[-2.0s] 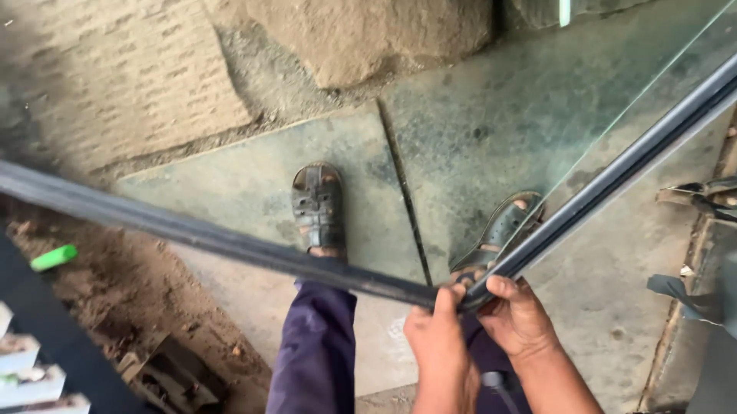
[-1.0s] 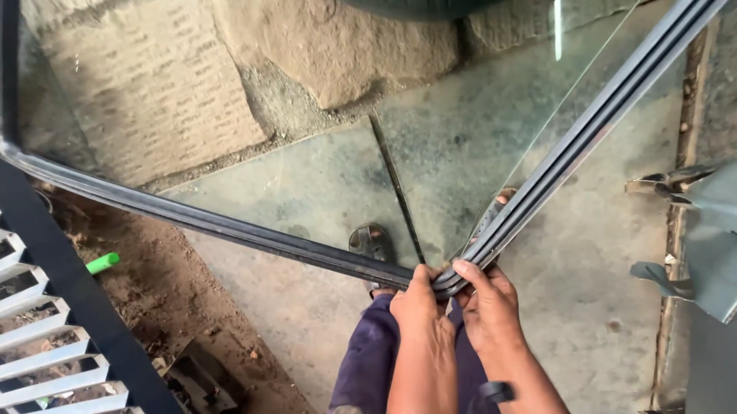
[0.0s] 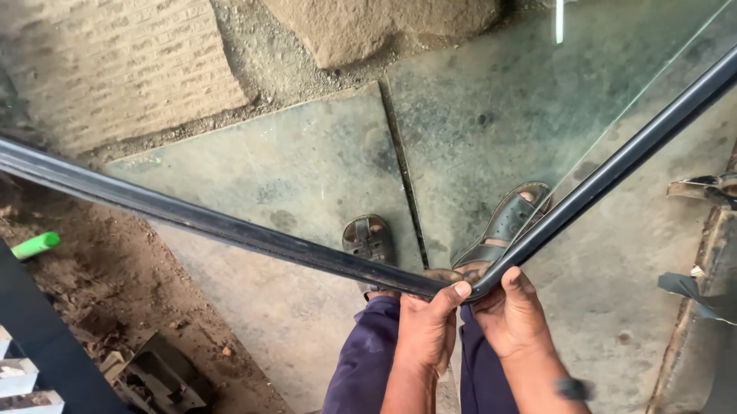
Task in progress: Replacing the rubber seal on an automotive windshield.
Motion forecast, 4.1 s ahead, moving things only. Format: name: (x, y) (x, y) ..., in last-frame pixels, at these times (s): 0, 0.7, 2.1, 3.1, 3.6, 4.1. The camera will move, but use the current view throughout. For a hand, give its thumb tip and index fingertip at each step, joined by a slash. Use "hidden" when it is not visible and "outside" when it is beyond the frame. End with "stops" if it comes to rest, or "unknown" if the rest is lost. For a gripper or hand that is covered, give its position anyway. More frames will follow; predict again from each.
tinted glass windshield: (374, 115) (349, 103) (341, 93) (344, 71) (339, 93) (325, 101)
black rubber windshield seal: (403, 283) (394, 264) (381, 263) (324, 248) (315, 251) (313, 242)
left hand: (466, 289)/(458, 278) (451, 275)/(453, 261) (405, 253)/(416, 256) (334, 236)/(368, 232) (321, 239)/(339, 247) (342, 235)/(339, 249)
right hand: (512, 280)/(482, 271) (533, 225)/(467, 240) (570, 247)/(451, 231) (516, 212)/(477, 242) (516, 221)/(477, 252) (516, 230)/(477, 250)

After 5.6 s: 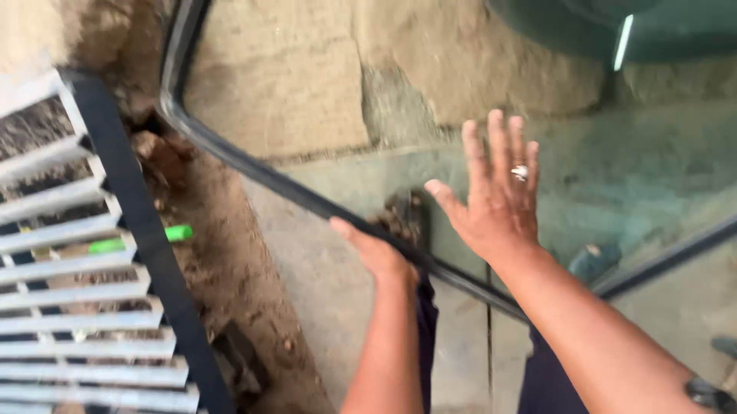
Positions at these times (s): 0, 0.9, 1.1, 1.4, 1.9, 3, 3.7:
tinted glass windshield: (472, 121) (413, 99) (403, 92) (403, 73) (400, 72) (465, 86) (497, 78)
black rubber windshield seal: (357, 224) (314, 193) (283, 181) (235, 157) (217, 141) (358, 217) (374, 232)
left hand: (334, 225)/(372, 210) (250, 212)/(304, 188) (203, 184)/(243, 159) (55, 189)/(138, 150) (63, 136)/(143, 110) (300, 244)/(362, 206) (357, 245)/(411, 222)
right hand: (435, 189)/(476, 126) (368, 214)/(410, 137) (363, 217)/(403, 139) (359, 213)/(402, 132) (353, 207)/(395, 129) (395, 186)/(415, 130) (397, 202)/(426, 133)

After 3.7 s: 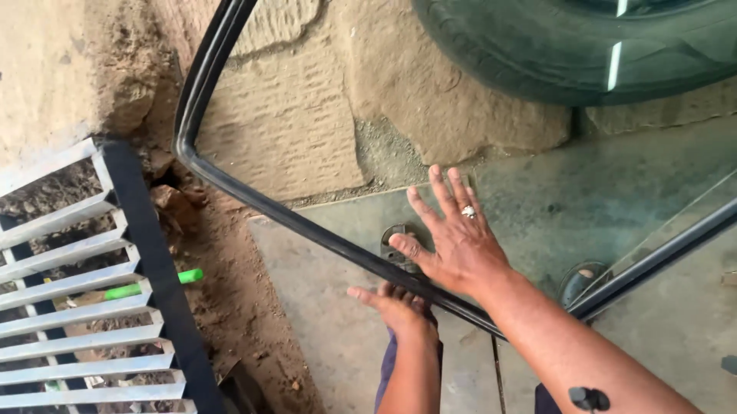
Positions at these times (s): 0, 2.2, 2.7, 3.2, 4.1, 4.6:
tinted glass windshield: (478, 132) outside (616, 1) (647, 8) outside outside
black rubber windshield seal: (380, 268) outside outside (388, 66) (479, 76) outside
left hand: (364, 281)/(414, 257) (236, 57)/(198, 70) unknown

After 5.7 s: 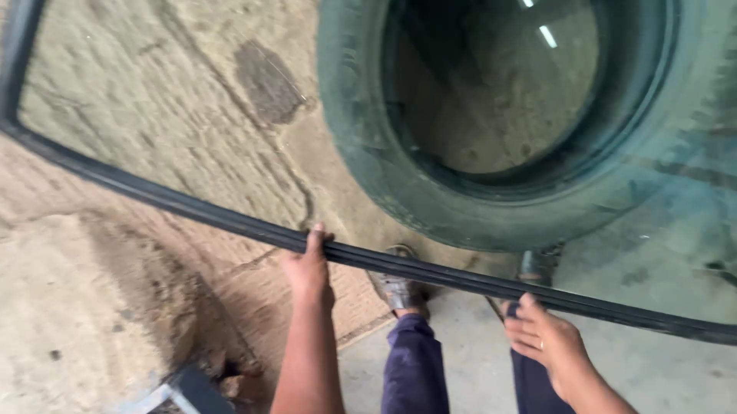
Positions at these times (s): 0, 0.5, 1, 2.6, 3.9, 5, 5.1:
tinted glass windshield: (409, 127) (428, 138) (432, 149) (509, 50) (328, 81) (328, 109) (320, 103)
black rubber windshield seal: (380, 262) (393, 276) (390, 271) (398, 256) (234, 227) (262, 224) (261, 224)
left hand: (317, 229)/(312, 231) (324, 245)/(308, 232) (320, 241)/(309, 235) unknown
right hand: (534, 300)/(526, 306) (495, 245)/(499, 212) (485, 260)/(491, 231) (541, 346)/(545, 319) (307, 267)/(318, 236) (321, 256)/(341, 236) (329, 243)/(347, 216)

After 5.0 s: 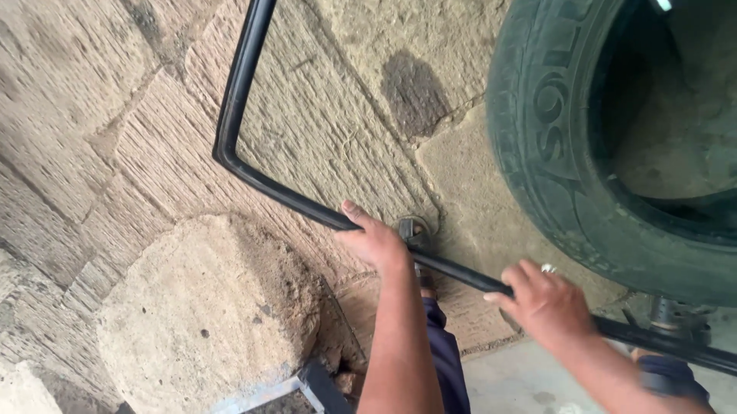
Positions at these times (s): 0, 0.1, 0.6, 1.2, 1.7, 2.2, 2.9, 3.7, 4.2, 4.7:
tinted glass windshield: (518, 144) (517, 141) (545, 140) (563, 157) (570, 161) (583, 165) (679, 154) (650, 192) (684, 200) (670, 207)
black rubber windshield seal: (432, 262) (431, 262) (449, 270) (487, 289) (492, 287) (500, 283) (576, 322) (578, 324) (596, 327) (573, 320)
left hand: (344, 204)/(351, 224) (347, 202)/(349, 225) (340, 204)/(363, 218) (432, 274)/(474, 269) (426, 271)/(456, 250) (438, 271)/(446, 262) (566, 326)/(574, 306) (548, 330)/(552, 306) (582, 316)/(558, 309) (590, 310)/(564, 304)
right hand: (492, 300)/(513, 279) (508, 292)/(528, 261) (590, 240)/(643, 161) (660, 264)/(661, 180) (663, 265)/(668, 184) (665, 261)/(669, 181) outside outside outside outside

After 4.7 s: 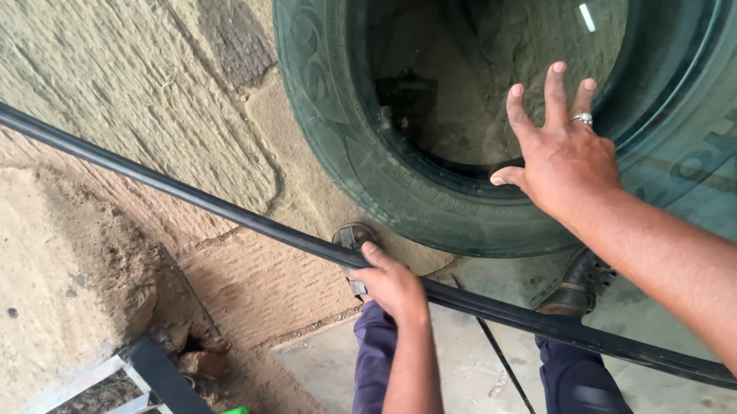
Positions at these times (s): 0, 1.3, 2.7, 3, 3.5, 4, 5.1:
tinted glass windshield: (426, 144) (456, 143) (454, 159) (448, 169) (434, 185) (431, 194) (443, 193)
black rubber windshield seal: (357, 262) (415, 283) (416, 285) (413, 284) (404, 278) (402, 278) (410, 278)
left hand: (364, 249)/(360, 249) (410, 286)/(444, 282) (451, 295)/(447, 287) (454, 296)/(449, 290) (455, 295)/(443, 284) (457, 298)/(446, 284) (458, 292)/(456, 290)
right hand: (495, 184)/(512, 86) (506, 177)/(524, 80) (500, 180)/(517, 86) (502, 185)/(522, 95) (507, 318)/(487, 281) (511, 316)/(492, 299) (481, 349)/(481, 356)

